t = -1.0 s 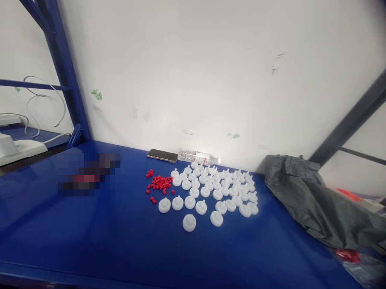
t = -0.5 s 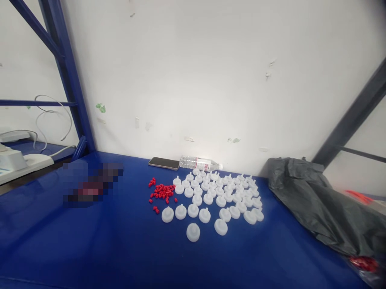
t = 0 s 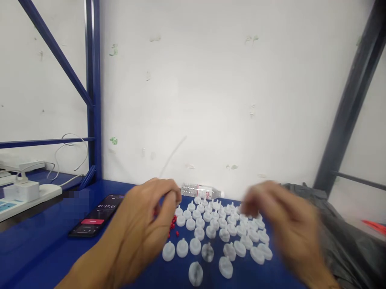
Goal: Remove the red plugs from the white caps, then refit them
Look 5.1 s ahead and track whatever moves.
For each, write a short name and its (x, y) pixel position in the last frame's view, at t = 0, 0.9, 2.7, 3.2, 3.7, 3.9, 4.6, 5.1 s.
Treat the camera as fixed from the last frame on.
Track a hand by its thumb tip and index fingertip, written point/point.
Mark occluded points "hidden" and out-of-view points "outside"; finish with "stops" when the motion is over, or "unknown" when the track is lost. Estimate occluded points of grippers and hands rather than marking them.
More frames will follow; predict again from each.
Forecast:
white plastic cap: (195, 273) (196, 273) (198, 240) (191, 244) (160, 212) (153, 205) stops
white plastic cap: (195, 246) (195, 246) (195, 246) (195, 246) (195, 246) (195, 246) (196, 239) (200, 230)
small red plug: hidden hidden (190, 243) (188, 252) hidden hidden hidden (153, 199)
left hand: (175, 191)/(177, 200) (158, 209)/(156, 210) (193, 253)/(203, 217) (192, 267)/(200, 240) (161, 194)/(162, 198) (157, 196)/(160, 200) (160, 208)/(157, 211) (187, 217)/(188, 219)
right hand: (231, 195)/(223, 205) outside/(195, 265) (198, 248)/(194, 228) (194, 245)/(188, 229) (199, 240)/(191, 235) (197, 248)/(190, 246) (199, 246)/(187, 234) (201, 238)/(193, 218)

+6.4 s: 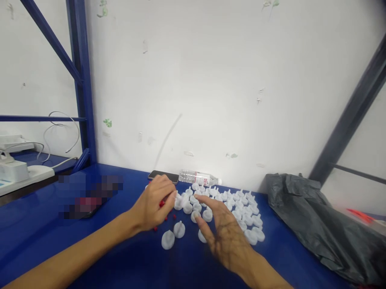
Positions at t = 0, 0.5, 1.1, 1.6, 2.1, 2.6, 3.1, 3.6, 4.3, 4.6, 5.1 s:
white plastic cap: (179, 230) (179, 230) (179, 230) (183, 234) (192, 221) (195, 219) (196, 216) (195, 219) (194, 223) (184, 193) (159, 191)
small red plug: hidden hidden hidden hidden hidden hidden (185, 214) (186, 217) (187, 221) (179, 189) (169, 187)
left hand: (175, 192)/(173, 203) (143, 188)/(138, 193) (155, 191)/(150, 195) (157, 193)/(155, 197) (173, 199)/(174, 201) (178, 209)/(191, 212) (185, 210)/(184, 212) (184, 216)/(183, 226) (187, 217)/(180, 233) (179, 189)/(181, 190) (159, 184)/(163, 182)
right hand: (199, 218)/(195, 198) (185, 247)/(175, 231) (184, 246)/(176, 231) (185, 246)/(178, 235) (195, 228)/(183, 226) (192, 228)/(185, 226) (197, 224)/(195, 211) (197, 227)/(192, 216) (199, 230)/(191, 232) (199, 216)/(195, 214) (198, 220)/(200, 225)

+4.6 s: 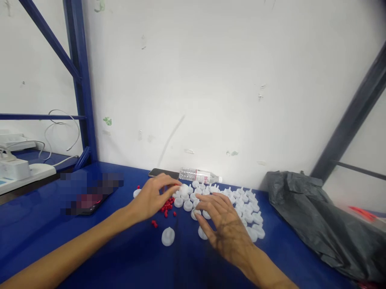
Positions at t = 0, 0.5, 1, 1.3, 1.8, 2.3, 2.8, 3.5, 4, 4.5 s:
white plastic cap: (184, 190) (159, 188) stops
white plastic cap: (203, 233) (203, 233) (198, 232) (196, 231) (197, 219) (199, 219) (201, 214) (199, 216) (195, 215) (160, 194)
small red plug: (179, 187) (169, 185) (160, 182) stops
left hand: (179, 187)/(181, 187) (159, 182)/(164, 180) (153, 192)/(150, 194) (153, 190)/(151, 196) (170, 193)/(172, 194) (192, 216)/(195, 217) (192, 216)/(196, 216) (189, 213)/(188, 222) (188, 213)/(186, 227) (164, 185)/(158, 193)
right hand: (199, 213)/(195, 212) (198, 217)/(200, 223) (191, 232)/(193, 225) (190, 237)/(192, 229) (197, 223)/(192, 217) (192, 226)/(193, 215) (195, 220)/(195, 206) (196, 228)/(193, 204) (193, 227)/(191, 206) (203, 209)/(199, 206)

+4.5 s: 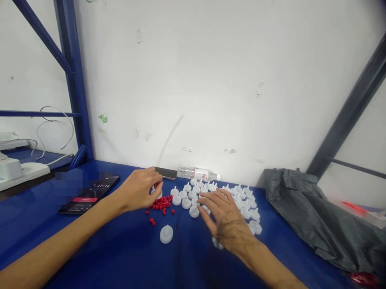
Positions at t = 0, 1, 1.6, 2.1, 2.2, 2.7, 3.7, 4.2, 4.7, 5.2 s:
white plastic cap: (157, 193) hidden hidden (136, 200) stops
white plastic cap: (194, 211) (193, 214) (193, 214) (193, 216) (192, 215) (195, 212) (194, 219) (195, 214) (194, 215) (165, 186)
left hand: (161, 183)/(155, 191) (145, 192)/(144, 195) (166, 195)/(168, 196) (183, 212)/(187, 214) (183, 211)/(186, 213) (183, 210)/(186, 212) (196, 226)/(198, 234) (186, 206)/(181, 221) (185, 206)/(183, 223) (160, 184)/(160, 187)
right hand: (201, 207)/(196, 204) (194, 221)/(189, 215) (194, 220)/(186, 218) (192, 223)/(184, 222) (193, 222)/(183, 221) (194, 220)/(194, 211) (189, 222)/(182, 218) (188, 223)/(188, 206) (187, 225)/(186, 205) (195, 213)/(188, 206)

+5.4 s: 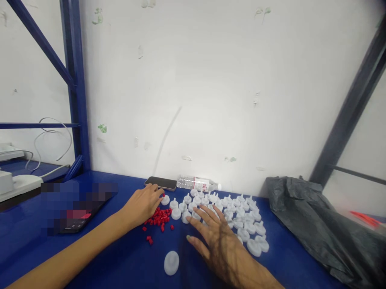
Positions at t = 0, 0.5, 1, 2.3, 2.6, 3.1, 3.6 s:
white plastic cap: (186, 218) (186, 218) (187, 229) (193, 229) (191, 234) (189, 229) hidden
left hand: (161, 196)/(162, 196) (149, 206)/(150, 207) (160, 200)/(161, 202) (184, 226)/(179, 233) (183, 231)/(178, 245) (184, 221)/(175, 236) (149, 194)/(147, 198)
right hand: (191, 238)/(185, 220) (187, 246)/(182, 223) (187, 252)/(181, 234) (194, 237)/(190, 226) (200, 240)/(192, 247) (192, 238)/(186, 233) (202, 224)/(194, 219)

